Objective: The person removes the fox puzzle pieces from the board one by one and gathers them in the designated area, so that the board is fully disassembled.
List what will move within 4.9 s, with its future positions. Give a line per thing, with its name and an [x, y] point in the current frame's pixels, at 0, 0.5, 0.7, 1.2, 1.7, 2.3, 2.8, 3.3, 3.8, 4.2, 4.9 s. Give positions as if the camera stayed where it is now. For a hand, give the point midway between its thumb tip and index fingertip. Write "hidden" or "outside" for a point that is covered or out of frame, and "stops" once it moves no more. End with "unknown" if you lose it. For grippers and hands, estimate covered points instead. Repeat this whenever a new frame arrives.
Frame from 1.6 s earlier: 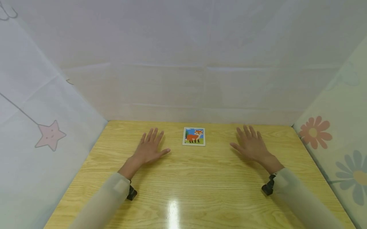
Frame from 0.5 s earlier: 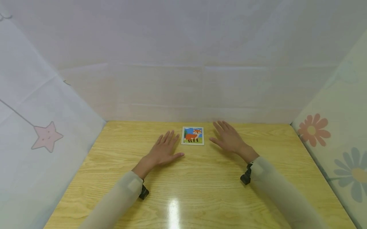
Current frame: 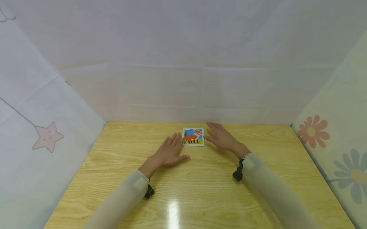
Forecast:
right hand: [201, 129] [195, 127] [193, 128] [190, 128] [187, 129] [184, 130] stops

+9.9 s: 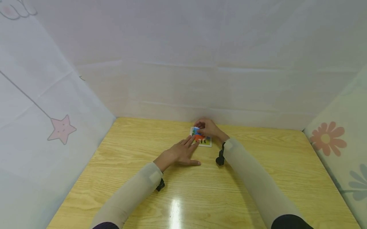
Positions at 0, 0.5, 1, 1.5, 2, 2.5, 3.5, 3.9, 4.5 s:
blue corner puzzle piece with treetop: [196, 130] [199, 130] [205, 132] [219, 133] [229, 134] [232, 136] stops
right hand: [191, 129] [194, 129] [201, 130] [214, 132] [224, 133] [227, 135] [226, 135] [225, 135] [215, 131]

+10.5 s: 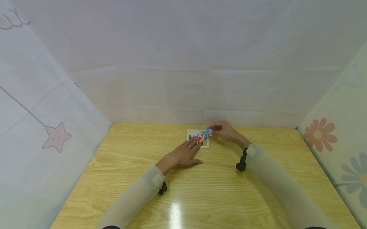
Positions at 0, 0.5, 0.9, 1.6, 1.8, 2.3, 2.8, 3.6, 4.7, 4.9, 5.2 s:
blue edge puzzle piece with fox ear: [209, 132] [218, 133] [226, 134] [235, 136] [237, 137] stops
right hand: [204, 131] [214, 132] [222, 133] [231, 136] [232, 136] [233, 137] [234, 137] [234, 137] [227, 133] [223, 132] [217, 132]

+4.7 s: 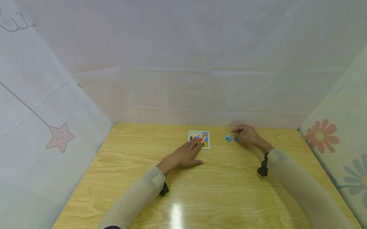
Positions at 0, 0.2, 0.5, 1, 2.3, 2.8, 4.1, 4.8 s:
right hand: [228, 134] [224, 133] [218, 133] [208, 133] [199, 135] [199, 136] [200, 133] [201, 131]

